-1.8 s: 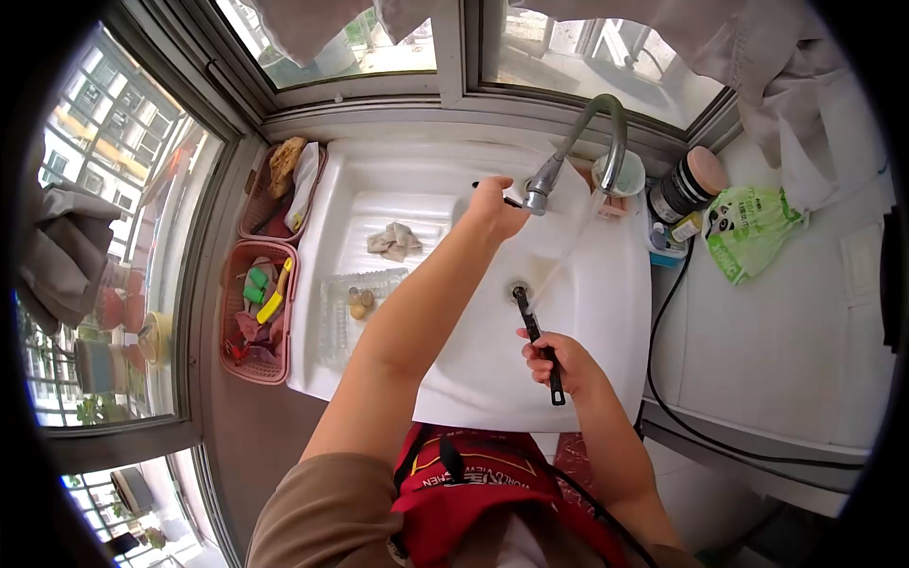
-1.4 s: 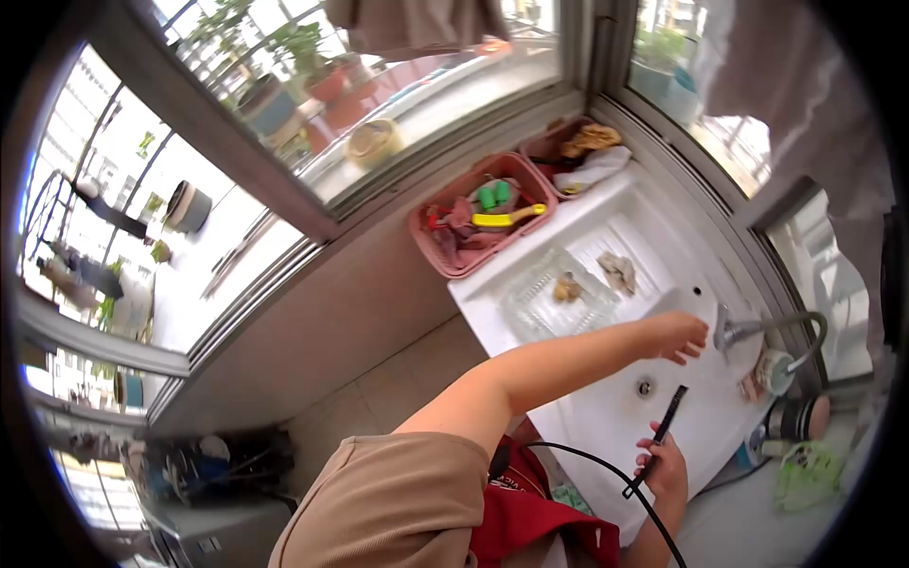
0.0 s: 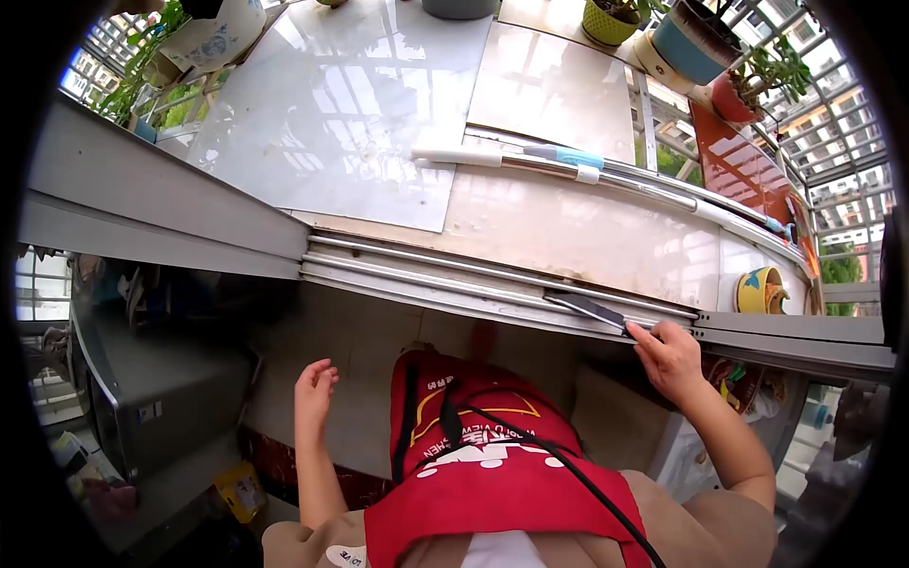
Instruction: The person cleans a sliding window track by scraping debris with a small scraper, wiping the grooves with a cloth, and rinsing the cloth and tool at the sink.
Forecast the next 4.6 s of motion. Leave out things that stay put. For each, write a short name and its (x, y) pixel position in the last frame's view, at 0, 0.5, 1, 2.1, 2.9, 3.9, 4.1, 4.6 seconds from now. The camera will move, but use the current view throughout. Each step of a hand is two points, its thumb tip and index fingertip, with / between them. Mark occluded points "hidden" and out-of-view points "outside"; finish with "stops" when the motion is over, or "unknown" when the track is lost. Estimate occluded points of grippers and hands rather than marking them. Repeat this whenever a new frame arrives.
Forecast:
black narrow crevice brush: (614, 318) (617, 304) (621, 300) (420, 267) (408, 274) (376, 248) (396, 273) (371, 284)
left hand: (328, 369)/(329, 359) (297, 349)/(298, 341) (295, 344)/(295, 336) (266, 367)/(267, 358) (245, 357)/(247, 349) (258, 353)/(258, 345) (256, 359)/(255, 351) (293, 360)/(291, 348)
right hand: (644, 345)/(630, 327) (644, 321)/(639, 305) (630, 306)/(645, 313) (435, 281)/(467, 281) (421, 287)/(450, 291) (378, 247)/(417, 263) (410, 277)/(445, 294) (375, 298)/(409, 302)

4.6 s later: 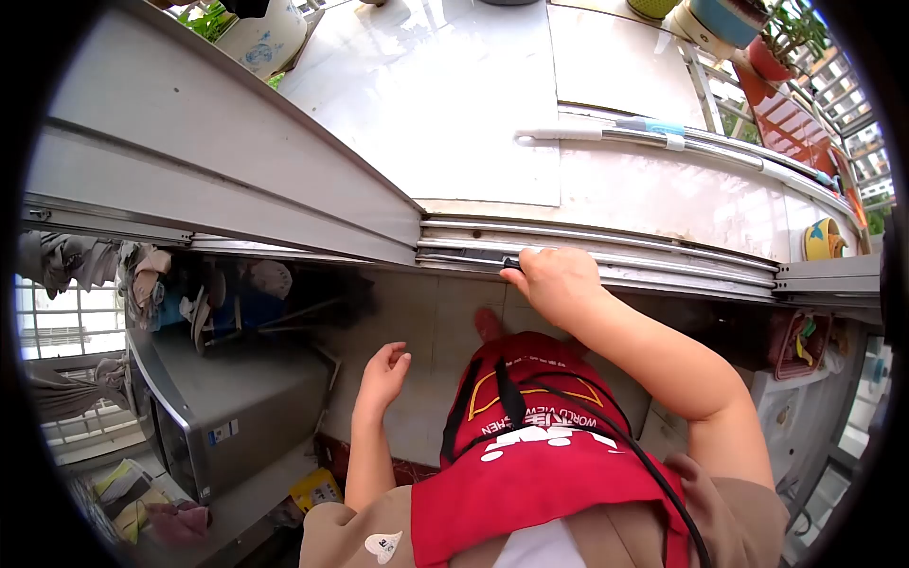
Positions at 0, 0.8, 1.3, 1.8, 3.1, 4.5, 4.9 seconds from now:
black narrow crevice brush: (500, 263) (507, 273) (557, 278) (671, 298) (739, 323) (738, 286) (699, 284)
left hand: (405, 356)/(399, 345) (400, 365)/(393, 356) (389, 358)/(385, 348) (412, 346)/(406, 336) (565, 355)/(558, 359) (726, 289)/(726, 284) (697, 298)/(685, 288)
right hand: (506, 276)/(540, 277) (518, 288)/(556, 293) (563, 291)/(601, 296) (683, 304)/(700, 322) (750, 334)/(760, 356) (719, 453)/(715, 444) (726, 442)/(723, 434)

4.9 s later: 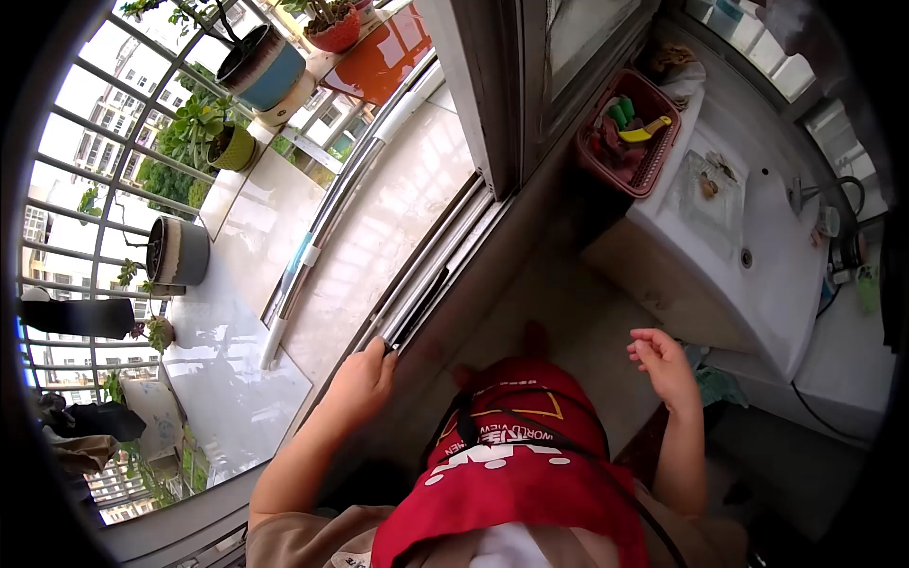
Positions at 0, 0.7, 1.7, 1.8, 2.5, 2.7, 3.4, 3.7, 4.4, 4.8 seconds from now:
black narrow crevice brush: (398, 334) (407, 337) (425, 266) (415, 281) (478, 271) (526, 278) (541, 261) (513, 243) (488, 248) (494, 293)
left hand: (404, 348)/(391, 352) (404, 344)/(397, 340) (408, 305)/(404, 304) (400, 317)/(396, 316) (472, 322)/(461, 310) (444, 239)/(426, 198) (502, 125)/(464, 85) (491, 131)/(449, 94) (494, 132)/(453, 93) (505, 130)/(460, 84)
right hand: (635, 344)/(628, 336) (639, 349)/(635, 338) (617, 341)/(616, 328) (617, 340)/(616, 328) (480, 273)/(470, 283) (519, 267)/(517, 262) (527, 249)/(533, 223) (497, 249)/(522, 220) (488, 267)/(509, 231) (492, 285)/(511, 244)

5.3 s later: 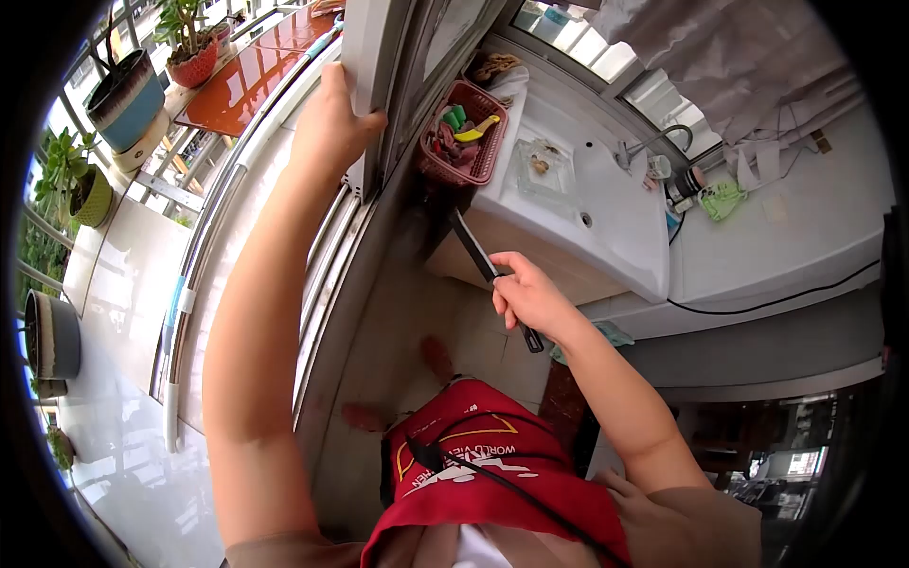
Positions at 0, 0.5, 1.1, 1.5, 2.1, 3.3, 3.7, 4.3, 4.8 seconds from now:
black narrow crevice brush: (494, 278) (611, 236) (613, 194) (614, 232) (607, 230) (578, 160) (550, 144) (543, 148) (543, 148)
small grey cloth: (550, 149) (550, 149) (550, 149) (550, 149) (550, 149) (546, 150) (558, 176) (609, 214) (621, 219)
left hand: (364, 123)/(331, 90) (405, 266)/(371, 250) (497, 231)/(482, 212) (598, 210)/(593, 208) (611, 234)/(613, 220) (587, 166)/(576, 160) (557, 150)/(549, 144) (599, 147)/(603, 143) (623, 144)/(616, 147)
right hand: (511, 283)/(500, 267) (620, 230)/(615, 233) (617, 186)/(619, 177) (618, 221)/(615, 224) (610, 209)/(610, 211) (567, 144)/(553, 149) (571, 183)/(569, 184) (615, 208)/(611, 208) (628, 210)/(621, 207)

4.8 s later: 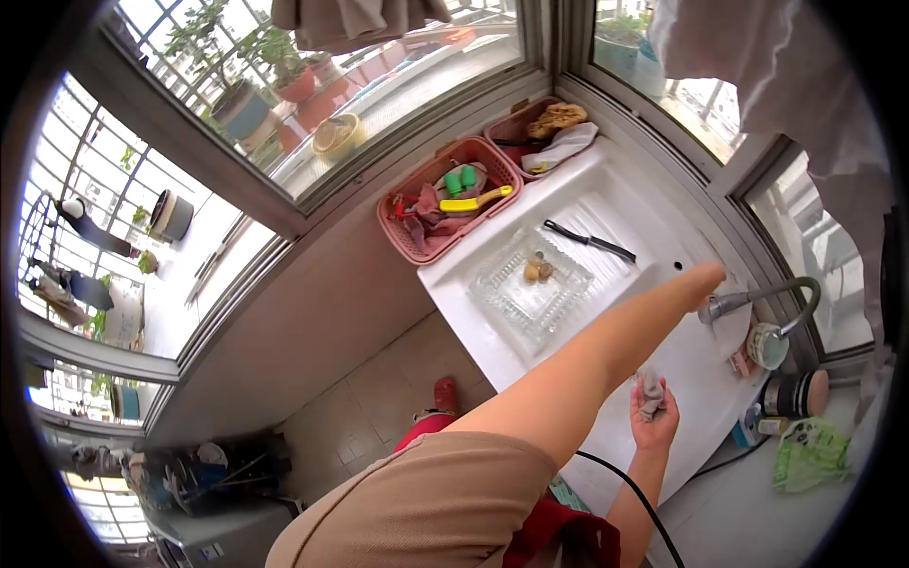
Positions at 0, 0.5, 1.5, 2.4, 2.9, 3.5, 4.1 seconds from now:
small grey cloth: (649, 395) (587, 329) (248, 289) (175, 349) (203, 342) (246, 284) (252, 281)
left hand: (722, 280)/(717, 281) (322, 396)/(323, 385) (260, 457)/(262, 454) (230, 445)/(233, 443) stops
right hand: (668, 389)/(662, 378) (596, 312)/(593, 302) (237, 294)/(247, 285) (170, 350)/(164, 344) (198, 345)/(196, 342) (236, 290)/(242, 286) (244, 286)/(249, 274)

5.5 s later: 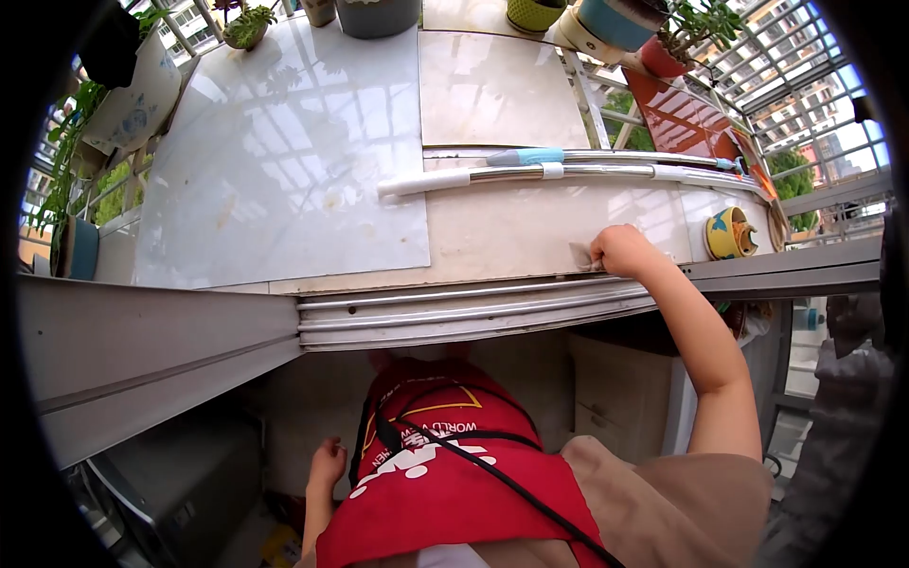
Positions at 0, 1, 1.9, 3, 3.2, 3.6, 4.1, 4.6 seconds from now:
small grey cloth: (585, 256) (574, 236) (725, 454) (711, 448) (698, 445) (704, 461) (694, 464) (718, 441)
left hand: (343, 448)/(336, 438) (340, 438)/(334, 428) (416, 433)/(404, 424) (480, 449)/(471, 441) (492, 451)/(481, 442) (495, 438)/(487, 430) (467, 447)/(461, 442) (474, 455)/(467, 448)
right hand: (608, 258)/(598, 261) (592, 222)/(581, 212) (737, 449)/(735, 448) (718, 446)/(716, 442) (705, 449)/(705, 443) (714, 461)/(715, 457) (702, 463)/(703, 458) (730, 443)/(729, 438)

